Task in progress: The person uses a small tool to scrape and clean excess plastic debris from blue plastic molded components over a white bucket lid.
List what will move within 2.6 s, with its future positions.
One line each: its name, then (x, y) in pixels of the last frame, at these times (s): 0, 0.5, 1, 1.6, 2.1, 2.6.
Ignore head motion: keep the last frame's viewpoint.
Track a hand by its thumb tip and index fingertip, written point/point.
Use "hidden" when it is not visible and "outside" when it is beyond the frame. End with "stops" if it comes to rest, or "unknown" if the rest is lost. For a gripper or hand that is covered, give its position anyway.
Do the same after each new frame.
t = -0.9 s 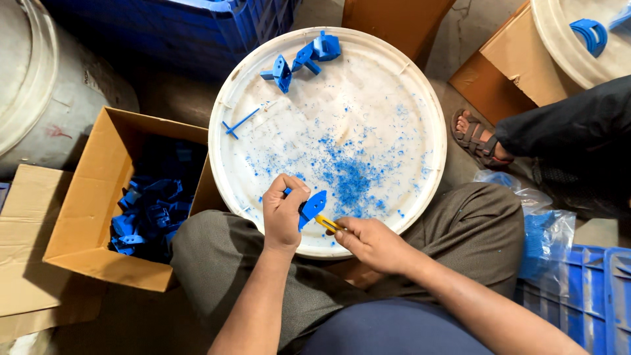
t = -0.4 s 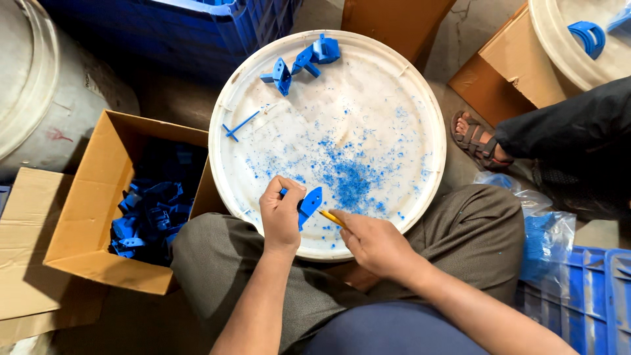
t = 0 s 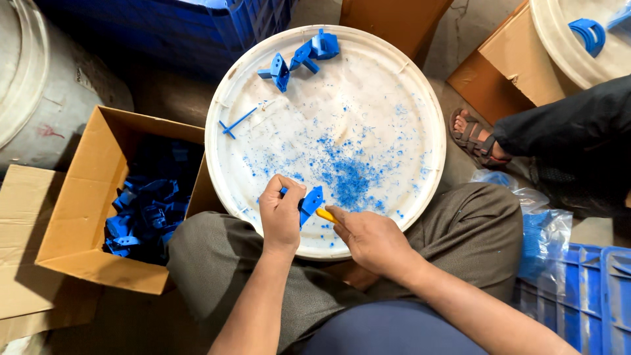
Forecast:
blue plastic molded component: (311, 203) (309, 202) (311, 201) (315, 197) (325, 186) (333, 176)
yellow utility knife: (327, 216) (335, 213) (330, 214) (336, 211) (343, 189) (349, 171)
left hand: (301, 187)/(296, 196) (299, 186)/(294, 196) (301, 184)/(296, 194) (306, 182)/(301, 192) (346, 147)/(336, 151) (349, 155)/(333, 146)
right hand: (334, 228)/(328, 207) (341, 225)/(337, 214) (339, 225)/(336, 212) (344, 222)/(347, 222) unknown

